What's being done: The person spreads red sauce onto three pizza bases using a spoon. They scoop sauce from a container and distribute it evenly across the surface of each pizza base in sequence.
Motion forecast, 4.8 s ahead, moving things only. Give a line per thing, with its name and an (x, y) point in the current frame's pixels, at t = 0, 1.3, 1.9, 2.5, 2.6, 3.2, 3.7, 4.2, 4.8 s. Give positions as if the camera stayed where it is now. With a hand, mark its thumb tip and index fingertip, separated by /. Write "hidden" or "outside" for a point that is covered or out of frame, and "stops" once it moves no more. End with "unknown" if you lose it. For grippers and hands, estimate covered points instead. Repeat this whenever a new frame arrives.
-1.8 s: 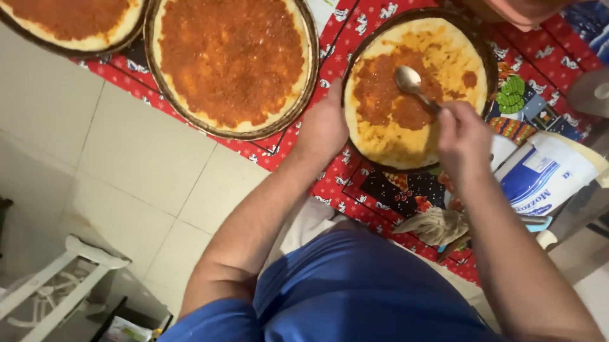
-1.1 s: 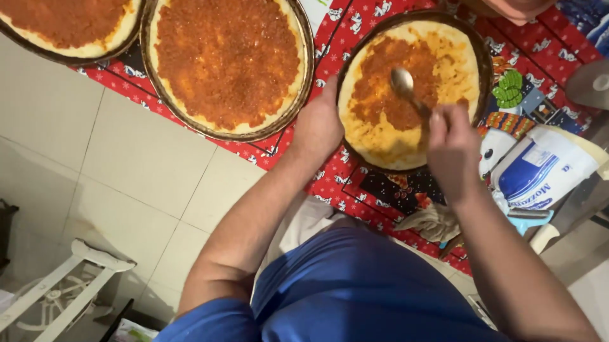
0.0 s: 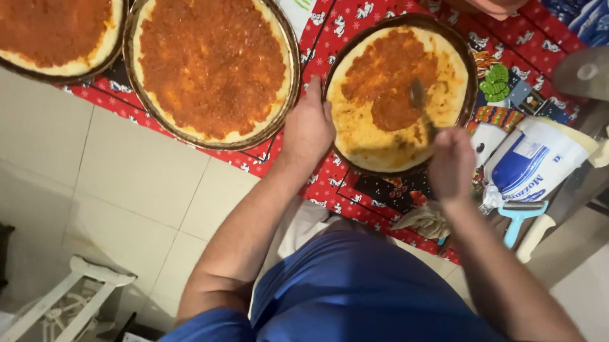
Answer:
metal spoon with dark handle: (426, 118) (412, 138) (394, 85) (425, 72) (419, 101) (414, 89) (408, 99) (384, 94) (374, 142)
left hand: (332, 109)/(321, 79) (330, 124)/(318, 92) (323, 114)/(317, 83) (316, 111)/(315, 79) (319, 111)/(318, 78) (323, 108)/(320, 77) (320, 113)/(309, 85) (322, 121)/(315, 92) (320, 112)/(314, 82)
right hand: (441, 131)/(438, 134) (418, 156)/(415, 157) (408, 100)/(408, 95) (445, 86)/(438, 85) (447, 116)/(459, 128) (428, 106)/(428, 104) (419, 116)/(417, 122) (396, 106)/(395, 102) (387, 147)/(387, 149)

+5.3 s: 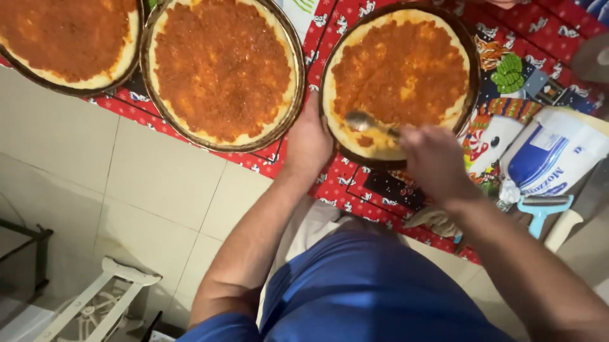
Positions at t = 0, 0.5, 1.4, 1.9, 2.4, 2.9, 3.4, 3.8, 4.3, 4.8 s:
metal spoon with dark handle: (384, 129) outside (444, 89) (401, 78) (389, 80) (403, 99) (414, 99) (407, 113) (399, 83) (387, 81)
pizza base in dark round pan: (401, 85) (408, 87) (406, 72) (403, 80) (402, 74) (405, 76) (403, 81) (404, 79) (405, 75) (403, 80)
left hand: (326, 111)/(329, 103) (336, 99)/(333, 74) (326, 113)/(325, 79) (329, 111)/(321, 74) (340, 103)/(325, 74) (328, 98)/(329, 82) (332, 105)/(321, 77) (334, 108)/(324, 81) (324, 103)/(326, 74) (328, 117)/(331, 95)
right hand: (404, 134)/(404, 146) outside (481, 95)/(455, 109) (425, 83)/(425, 80) (408, 86)/(408, 82) (430, 102)/(424, 106) (433, 109)/(427, 107) (425, 124)/(421, 121) (429, 83)/(424, 87) (415, 78)/(412, 76)

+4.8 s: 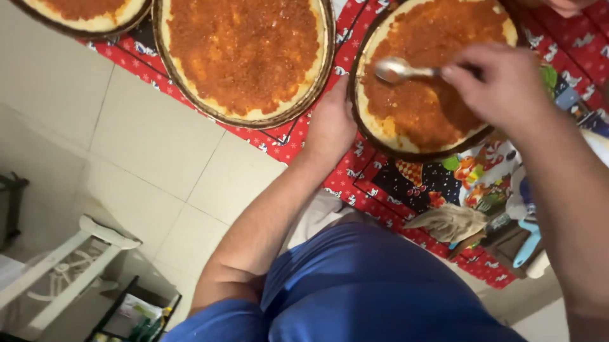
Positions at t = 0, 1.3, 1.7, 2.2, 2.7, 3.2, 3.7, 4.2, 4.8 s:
metal spoon with dark handle: (421, 71) (434, 121) (416, 123) (416, 130) (434, 127) (441, 124) (419, 129) (422, 114) (513, 96)
pizza base in dark round pan: (438, 73) (439, 79) (439, 81) (434, 79) (439, 83) (436, 84) (436, 82) (427, 92) (427, 92)
left hand: (349, 101)/(355, 77) (364, 91)/(358, 53) (347, 86)/(353, 54) (349, 92)/(353, 69) (345, 88)/(360, 44) (354, 93)/(346, 55) (357, 113)/(351, 85) (345, 141)/(327, 108) (227, 220)/(206, 202)
right hand: (453, 72)/(449, 70) (460, 126)/(453, 126) (440, 127)/(435, 129) (435, 133)/(437, 134) (468, 131)/(460, 130) (467, 131)/(467, 125) (428, 145)/(429, 149) (431, 130)/(435, 129) (513, 114)/(492, 130)

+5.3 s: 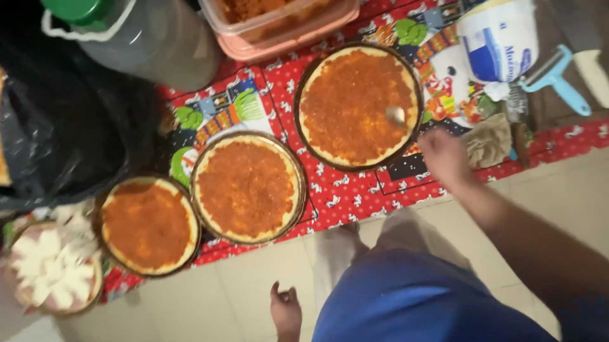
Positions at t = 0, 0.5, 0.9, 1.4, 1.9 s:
metal spoon with dark handle: (407, 126) (376, 137) (382, 113) (390, 128) hidden
left hand: (291, 288)/(276, 283) (287, 299)/(277, 294) (284, 300)/(273, 294) (313, 302)/(302, 299) (333, 321)/(328, 323)
right hand: (421, 140)/(423, 147) (393, 143)/(395, 153) (405, 112)/(405, 122) (410, 119)/(411, 125) outside

